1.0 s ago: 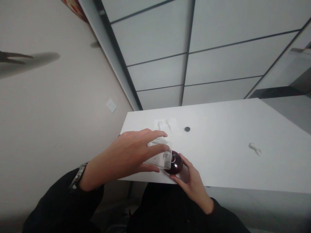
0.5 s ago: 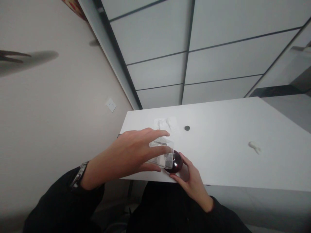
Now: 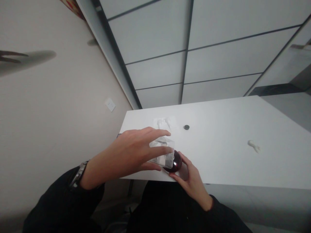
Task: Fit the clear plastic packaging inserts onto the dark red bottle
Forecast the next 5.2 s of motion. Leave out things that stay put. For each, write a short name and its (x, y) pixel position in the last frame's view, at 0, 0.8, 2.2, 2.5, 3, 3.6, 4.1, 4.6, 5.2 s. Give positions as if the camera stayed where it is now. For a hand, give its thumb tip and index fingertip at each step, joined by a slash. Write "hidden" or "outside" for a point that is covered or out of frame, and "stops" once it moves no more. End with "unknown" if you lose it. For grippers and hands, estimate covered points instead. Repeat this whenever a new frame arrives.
clear square plastic bottle: (161, 154) (164, 154) (168, 154) (165, 153) (161, 154) (164, 154) (168, 156) (170, 155) (173, 155)
left hand: (159, 166)/(170, 151) (160, 166)/(172, 152) (166, 165)/(179, 145) (163, 161)/(180, 145) (158, 164)/(167, 136) (161, 170)/(166, 149) (164, 167)/(177, 143) (165, 164)/(182, 143) (171, 163)/(190, 143)

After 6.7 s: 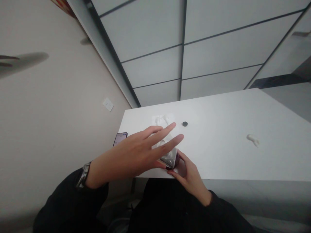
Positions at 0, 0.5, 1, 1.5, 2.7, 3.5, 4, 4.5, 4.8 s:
dark red bottle: (175, 161) (170, 159) (169, 159) (170, 159) (171, 159) (172, 161) stops
clear square plastic bottle: (167, 153) (150, 153) (140, 161) (142, 158) (150, 157) (162, 154) (166, 152) (168, 152) (169, 152)
left hand: (165, 163)/(181, 138) (151, 168)/(156, 138) (144, 177)/(126, 150) (146, 175)/(132, 146) (152, 165)/(151, 137) (154, 162)/(168, 135) (158, 164)/(174, 136) (159, 164)/(179, 137) (160, 164)/(179, 137)

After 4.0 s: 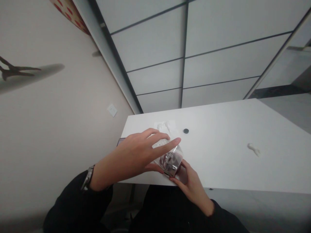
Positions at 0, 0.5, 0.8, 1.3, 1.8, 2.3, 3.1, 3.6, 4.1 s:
dark red bottle: (174, 166) (175, 167) (175, 167) (175, 167) (175, 167) (171, 166) (167, 167) (173, 164) (187, 160)
clear square plastic bottle: (169, 157) (171, 157) (172, 157) (172, 156) (171, 156) (145, 163) (201, 154) (169, 145) (170, 144)
left hand: (160, 168)/(177, 142) (162, 169)/(181, 143) (163, 169)/(181, 143) (163, 168)/(183, 143) (161, 169)/(180, 142) (151, 176)/(140, 148) (161, 187)/(151, 154) (169, 176)/(163, 157) (175, 180)/(174, 161)
right hand: (171, 176)/(176, 156) (171, 176)/(175, 157) (171, 176)/(175, 157) (171, 176)/(175, 157) (171, 176)/(175, 157) (171, 176)/(176, 156) (199, 165)/(212, 147) (171, 151)/(174, 134) (190, 174)/(192, 154)

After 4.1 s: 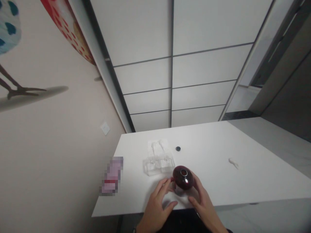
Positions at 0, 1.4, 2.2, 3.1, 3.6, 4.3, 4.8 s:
dark red bottle: (183, 179) (196, 180) (198, 177) (199, 175) (199, 175) (201, 174) (202, 173)
clear square plastic bottle: (151, 166) (175, 187) stops
left hand: (173, 202)/(171, 180) (178, 200)/(169, 175) (180, 199)/(169, 175) stops
right hand: (187, 193)/(187, 172) (198, 185)/(196, 168) (199, 180)/(192, 167) (201, 179)/(191, 167) stops

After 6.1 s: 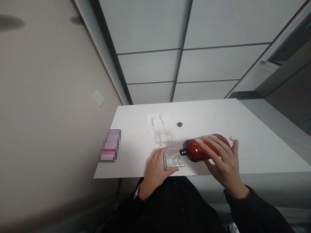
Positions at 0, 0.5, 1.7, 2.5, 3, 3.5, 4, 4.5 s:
dark red bottle: (206, 148) (206, 147) (204, 147) (206, 147) (206, 147) (207, 146) (208, 145) (211, 144)
right hand: (204, 150)/(199, 141) (205, 150)/(201, 141) (204, 150)/(199, 141) (204, 150)/(198, 141) (206, 149)/(200, 141) (207, 149)/(200, 141) (208, 148)/(202, 140) (210, 146)/(205, 138)

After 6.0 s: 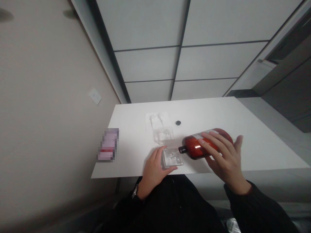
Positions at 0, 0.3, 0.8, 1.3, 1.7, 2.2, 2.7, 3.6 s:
dark red bottle: (206, 144) (205, 144) (205, 144) (206, 144) (203, 146) (211, 147) stops
clear square plastic bottle: (173, 157) (173, 157) (173, 157) (173, 157) (172, 158) (153, 154) (149, 141) (158, 137)
left hand: (176, 167)/(167, 147) (176, 167)/(167, 147) (176, 167)/(167, 147) (176, 167)/(167, 147) (174, 167)/(167, 148) (153, 161)/(147, 144) (148, 146)/(144, 131) (165, 144)/(162, 122)
right hand: (205, 146)/(200, 139) (203, 147)/(199, 140) (204, 146)/(199, 140) (206, 146)/(199, 140) (202, 149)/(200, 138) (205, 153)/(215, 138) (204, 151)/(217, 138) (203, 150)/(216, 140)

